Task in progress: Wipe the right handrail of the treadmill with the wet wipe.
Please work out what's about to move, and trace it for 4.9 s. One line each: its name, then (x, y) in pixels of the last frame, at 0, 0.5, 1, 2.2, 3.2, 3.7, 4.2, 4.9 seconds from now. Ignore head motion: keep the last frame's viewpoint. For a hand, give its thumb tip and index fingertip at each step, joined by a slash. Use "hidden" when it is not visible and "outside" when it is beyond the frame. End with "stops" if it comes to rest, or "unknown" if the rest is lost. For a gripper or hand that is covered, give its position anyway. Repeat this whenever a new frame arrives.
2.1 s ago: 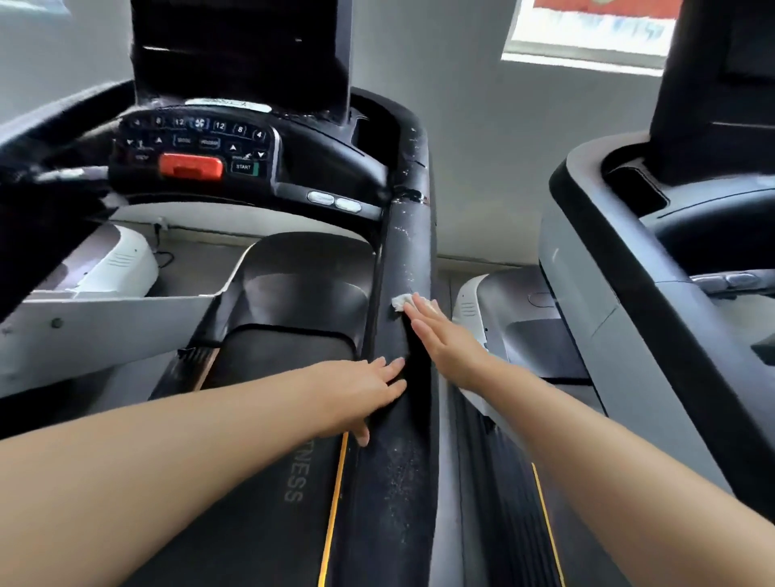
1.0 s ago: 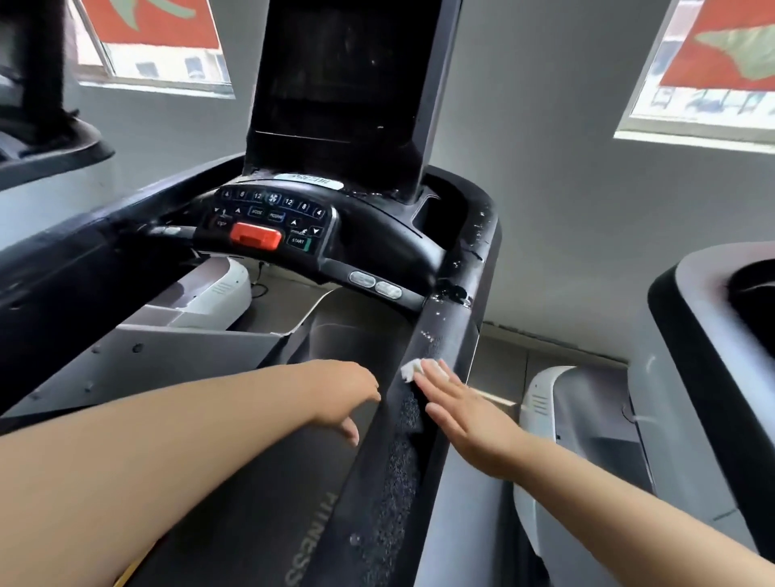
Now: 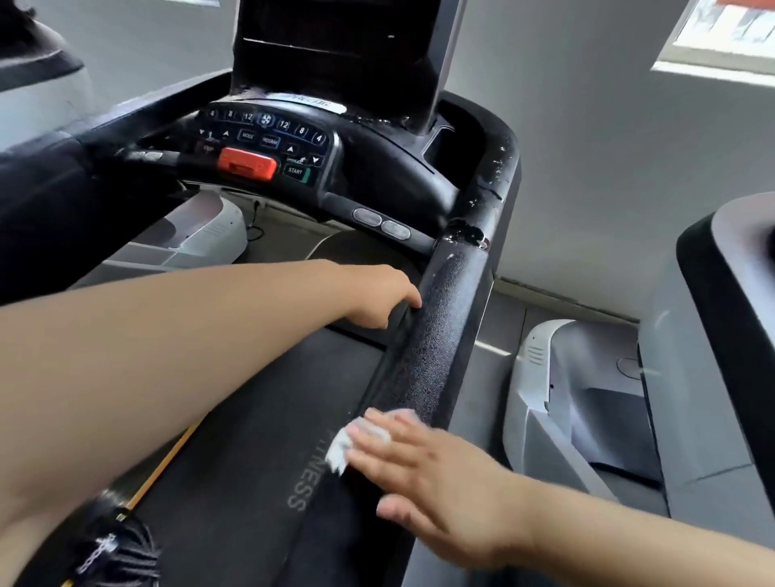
white wet wipe: (354, 438) (331, 489) outside (451, 243) (466, 202) (455, 207) (463, 202) (477, 175)
left hand: (384, 315)/(423, 296) (380, 346)/(428, 321) (301, 441)/(376, 433) (416, 348)/(431, 285) (416, 352)/(451, 250) (425, 311)/(467, 233) (421, 306)/(474, 237) (424, 298)/(474, 239)
right hand: (370, 487)/(350, 443) (353, 536)/(339, 492) outside (454, 263)/(450, 239) (470, 216)/(465, 201) (468, 213)/(454, 202) (477, 215)/(462, 200) (489, 187)/(478, 174)

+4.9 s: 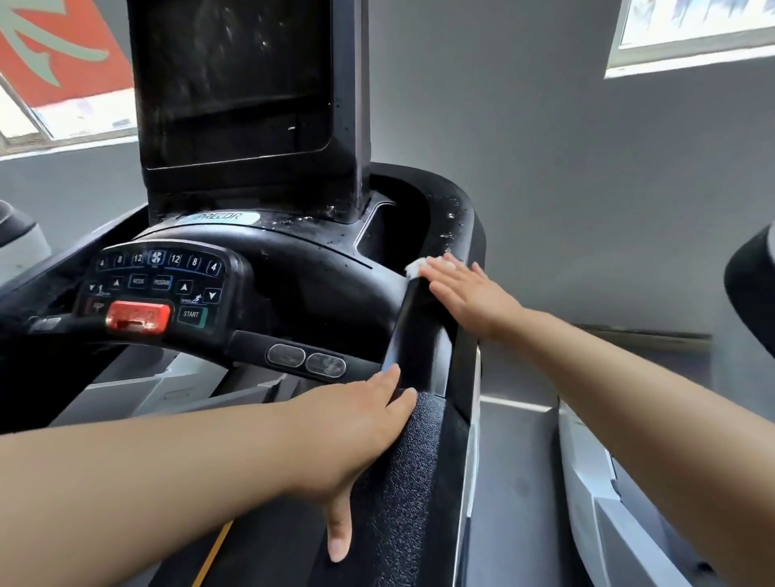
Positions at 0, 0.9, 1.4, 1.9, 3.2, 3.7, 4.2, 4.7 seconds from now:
white wet wipe: (418, 267) (429, 289) (465, 321) (474, 373) (482, 266) (467, 430) (486, 315) (482, 302)
left hand: (359, 503)/(423, 374) (345, 535)/(416, 381) (387, 436)/(429, 330) (376, 437)/(416, 347) (379, 432)/(428, 340) (428, 349)/(439, 326) (445, 333)/(441, 306) (456, 338)/(444, 311)
right hand: (436, 281)/(420, 263) (441, 311)/(429, 289) (458, 360)/(463, 320) (467, 423)/(469, 371) (471, 283)/(459, 258) (461, 516)/(467, 430) (478, 338)/(479, 314) (479, 320)/(476, 302)

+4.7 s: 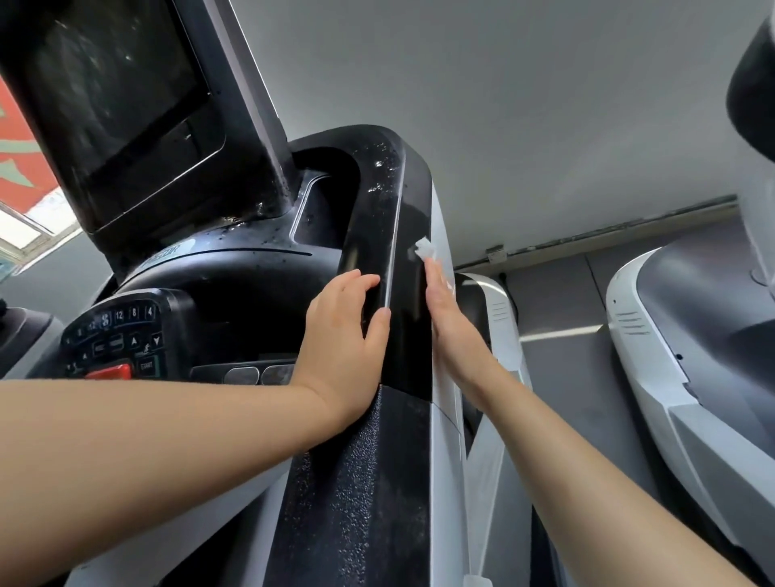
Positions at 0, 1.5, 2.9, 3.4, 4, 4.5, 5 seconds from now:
white wet wipe: (425, 249) (446, 257) (448, 292) (434, 330) (425, 378) (417, 397) (393, 449)
right hand: (422, 272)/(425, 252) (450, 265)/(441, 269) (451, 303)/(444, 295) (436, 385)/(427, 331) (438, 453)/(429, 376) (426, 486)/(421, 391) outside/(399, 451)

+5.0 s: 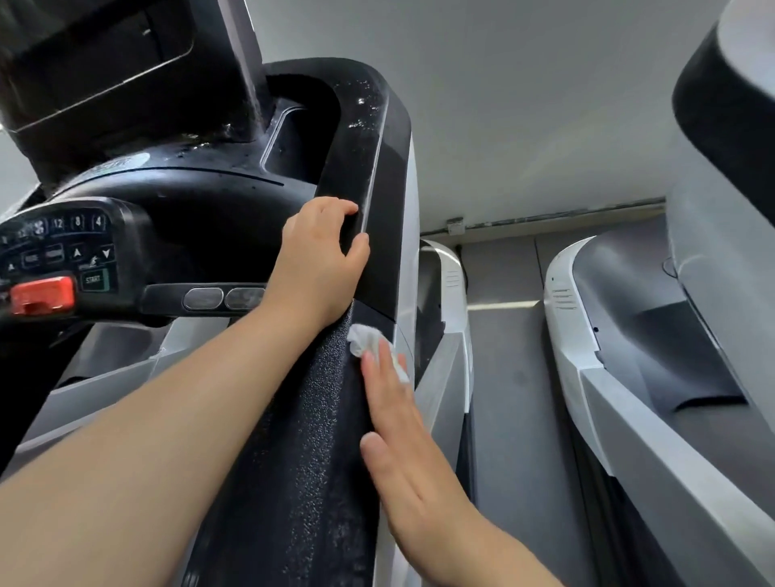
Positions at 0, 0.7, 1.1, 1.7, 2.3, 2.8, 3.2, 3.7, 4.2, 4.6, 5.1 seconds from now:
white wet wipe: (367, 343) (408, 305) (415, 279) (411, 338) (405, 360) (414, 429) (411, 374) (358, 278) (235, 473) outside outside
left hand: (364, 230)/(353, 206) (364, 233)/(352, 207) (357, 228)/(351, 203) (358, 228)/(350, 202) (358, 229)/(349, 203) (358, 228)/(348, 202) (361, 228)/(349, 202) (316, 254)/(331, 229) (284, 386)/(292, 331) outside/(227, 568) outside/(194, 577)
right hand: (364, 445)/(370, 347) (406, 347)/(405, 304) (422, 296)/(406, 285) (417, 369)/(410, 341) (389, 403)/(384, 352) (417, 437)/(399, 422) (408, 397)/(393, 370) (327, 326)/(359, 261) outside/(256, 447) outside outside

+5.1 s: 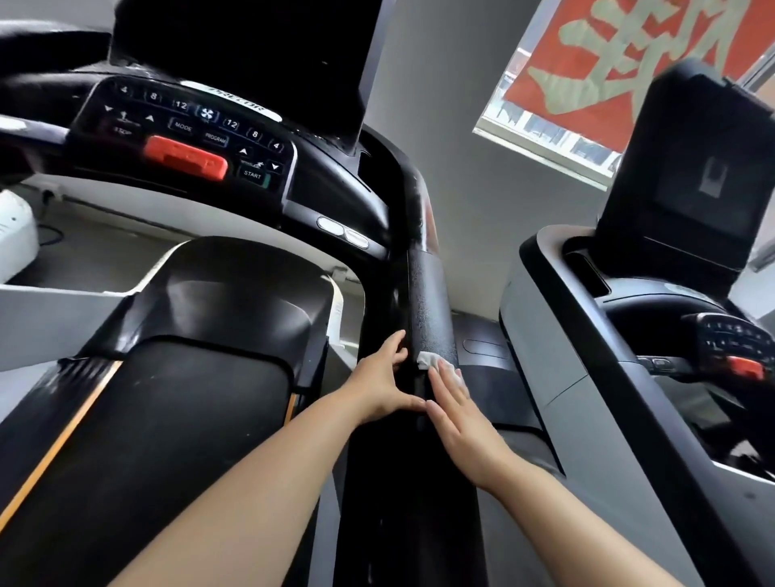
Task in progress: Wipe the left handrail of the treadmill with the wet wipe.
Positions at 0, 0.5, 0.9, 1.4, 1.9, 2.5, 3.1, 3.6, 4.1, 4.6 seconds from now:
white wet wipe: (432, 361) (409, 297) (396, 262) (390, 287) (385, 284) (377, 285) (379, 267) (389, 276) (392, 281) (404, 260)
left hand: (425, 407)/(402, 330) (408, 333)/(396, 299) (415, 363)/(400, 321) (413, 392)/(393, 338) (397, 364)/(382, 330) (394, 336)/(379, 309) (384, 336)/(377, 308) (388, 297)/(390, 273) (397, 279)/(386, 276) (411, 259)/(402, 252)
right hand: (423, 398)/(429, 359) (407, 323)/(409, 295) (390, 278)/(395, 259) (388, 301)/(389, 285) (379, 297)/(382, 282) (373, 297)/(379, 280) (376, 286)/(380, 268) (381, 290)/(391, 301) (420, 284)/(419, 271) (423, 285)/(421, 273)

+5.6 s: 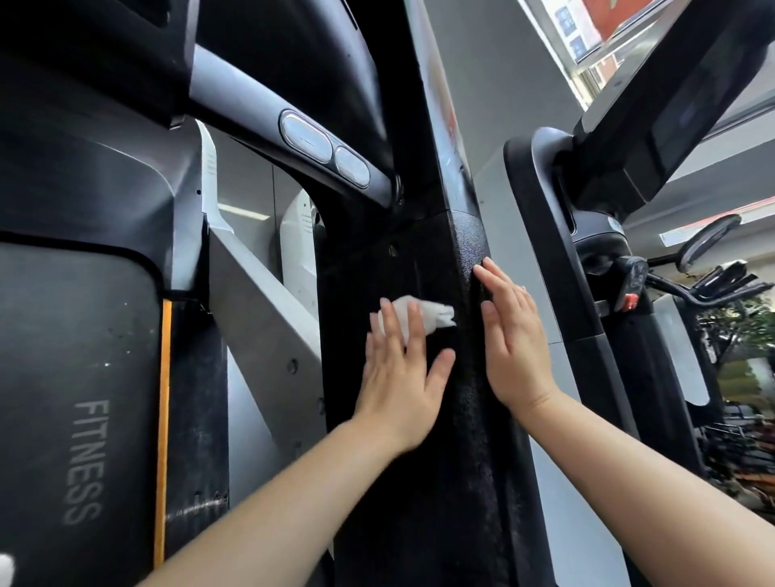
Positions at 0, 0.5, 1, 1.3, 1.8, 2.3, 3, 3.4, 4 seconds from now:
white wet wipe: (415, 317) (425, 301) (461, 325) (469, 417) (479, 309) (487, 510) (501, 489) (516, 539) (471, 451)
left hand: (463, 348)/(408, 294) (463, 353)/(425, 289) (490, 369)/(448, 305) (488, 488)/(465, 402) (492, 342)/(471, 286) (498, 586)/(474, 488) outside/(496, 472) (496, 574)/(519, 507) (443, 393)/(496, 379)
right hand: (491, 300)/(473, 264) (489, 300)/(473, 264) (492, 303)/(473, 267) (509, 346)/(487, 311) (513, 434)/(514, 386) (527, 437)/(513, 388) (536, 439)/(512, 390) (543, 473)/(523, 440) (428, 494)/(435, 436)

